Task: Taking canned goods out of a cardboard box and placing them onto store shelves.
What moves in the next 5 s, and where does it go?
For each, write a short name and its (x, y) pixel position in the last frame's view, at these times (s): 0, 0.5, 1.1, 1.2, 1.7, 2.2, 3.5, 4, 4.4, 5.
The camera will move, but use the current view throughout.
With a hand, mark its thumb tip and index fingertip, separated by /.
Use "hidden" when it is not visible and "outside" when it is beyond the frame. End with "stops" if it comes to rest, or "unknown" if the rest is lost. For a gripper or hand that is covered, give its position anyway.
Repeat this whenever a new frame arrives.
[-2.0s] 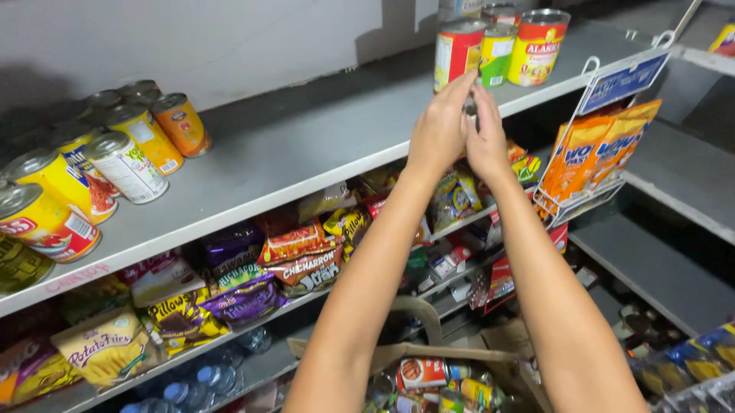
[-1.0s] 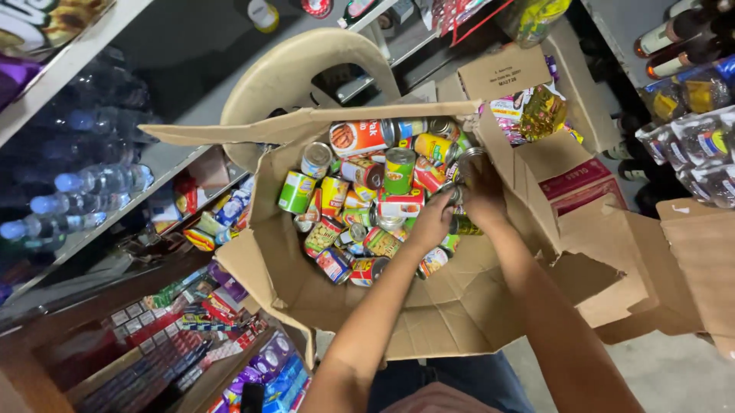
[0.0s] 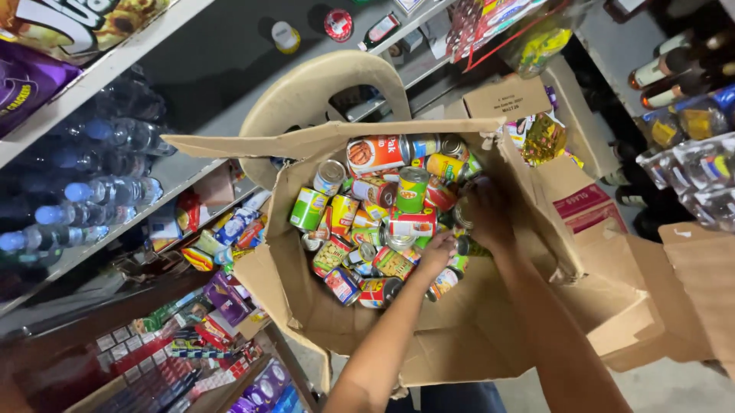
yellow can with white label panel: (471, 210) (452, 215) outside hidden hidden hidden hidden hidden hidden hidden
left hand: (452, 242)/(456, 235) (426, 193)/(465, 196) outside unknown
right hand: (470, 215)/(469, 187) (434, 245)/(478, 215) (440, 5)/outside outside unknown

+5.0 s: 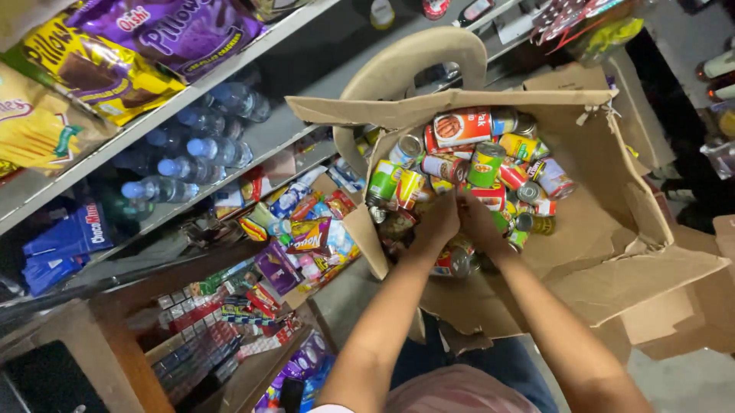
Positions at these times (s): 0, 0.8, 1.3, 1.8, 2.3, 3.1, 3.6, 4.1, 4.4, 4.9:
red and white can with yellow picture: (451, 262) (438, 264) (538, 96) hidden hidden hidden hidden hidden hidden hidden
red Jolly whole corn can: (488, 198) (488, 198) (488, 198) (488, 198) (488, 198) (488, 198) (488, 198) (488, 198) (481, 197) (472, 195)
left hand: (454, 204)/(453, 195) (439, 271)/(445, 242) (536, 133)/(533, 87) unknown
right hand: (456, 201)/(456, 193) (439, 273)/(442, 237) (566, 141)/(603, 75) unknown

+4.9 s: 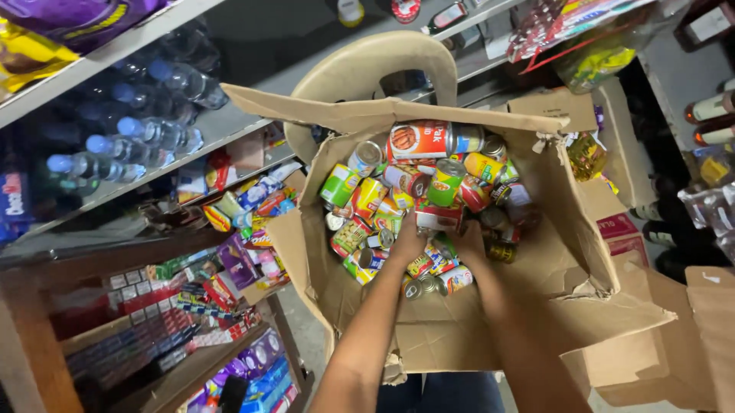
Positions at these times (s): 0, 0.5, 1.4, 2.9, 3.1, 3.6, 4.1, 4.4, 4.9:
red Jolly whole corn can: (439, 217) (434, 225) (622, 7) hidden hidden hidden hidden hidden hidden
left hand: (425, 229)/(424, 204) (425, 245)/(413, 221) (605, 51)/outside unknown
right hand: (448, 226)/(463, 222) (442, 227)/(450, 214) (603, 121)/outside unknown

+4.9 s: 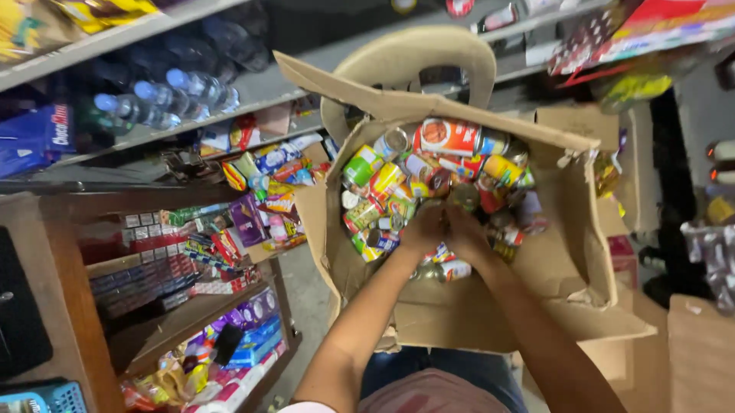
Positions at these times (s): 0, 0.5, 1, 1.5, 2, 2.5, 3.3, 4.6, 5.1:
orange Uni-Pak squid can: (447, 138) (447, 138) (429, 125) (426, 200) (553, 134) hidden hidden hidden hidden
left hand: (445, 221)/(445, 206) (409, 238)/(410, 222) (414, 214)/(418, 202) (422, 220)/(403, 185) (560, 177)/(552, 123) unknown
right hand: (444, 226)/(446, 212) (413, 235)/(420, 216) (444, 125)/(451, 142) (405, 208)/(426, 198) (531, 165)/(596, 121) unknown

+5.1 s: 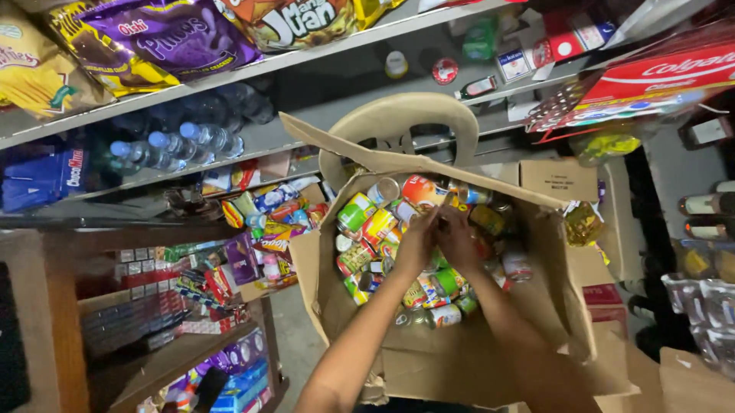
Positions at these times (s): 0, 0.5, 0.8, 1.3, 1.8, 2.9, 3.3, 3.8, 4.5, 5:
second orange Uni-Pak squid can: (423, 192) (413, 189) (421, 205) (416, 273) (572, 134) hidden hidden hidden hidden hidden
left hand: (433, 231)/(438, 206) (399, 241)/(405, 220) (397, 248)/(396, 223) (418, 309)/(419, 265) (578, 158)/(566, 116) unknown
right hand: (437, 227)/(441, 207) (407, 217)/(433, 187) (408, 227)/(439, 209) (407, 297)/(413, 257) (560, 198)/(620, 133) unknown

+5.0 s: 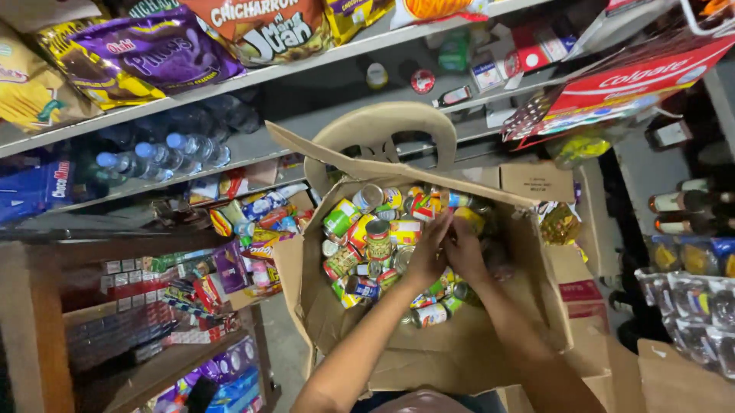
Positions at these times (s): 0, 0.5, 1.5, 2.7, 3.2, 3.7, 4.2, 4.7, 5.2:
small green and yellow can: hidden hidden (450, 136) outside outside hidden hidden hidden hidden
small green can: hidden (425, 276) (425, 276) (425, 276) (425, 276) (425, 276) (425, 276) (417, 261) (412, 258)
left hand: (443, 247)/(452, 213) (396, 283)/(403, 267) (439, 175)/(416, 108) outside outside unknown
right hand: (444, 230)/(446, 215) (419, 256)/(432, 239) (426, 165)/(459, 111) outside outside outside (421, 235)/(419, 207) (411, 271)/(422, 244) (405, 271)/(425, 242)

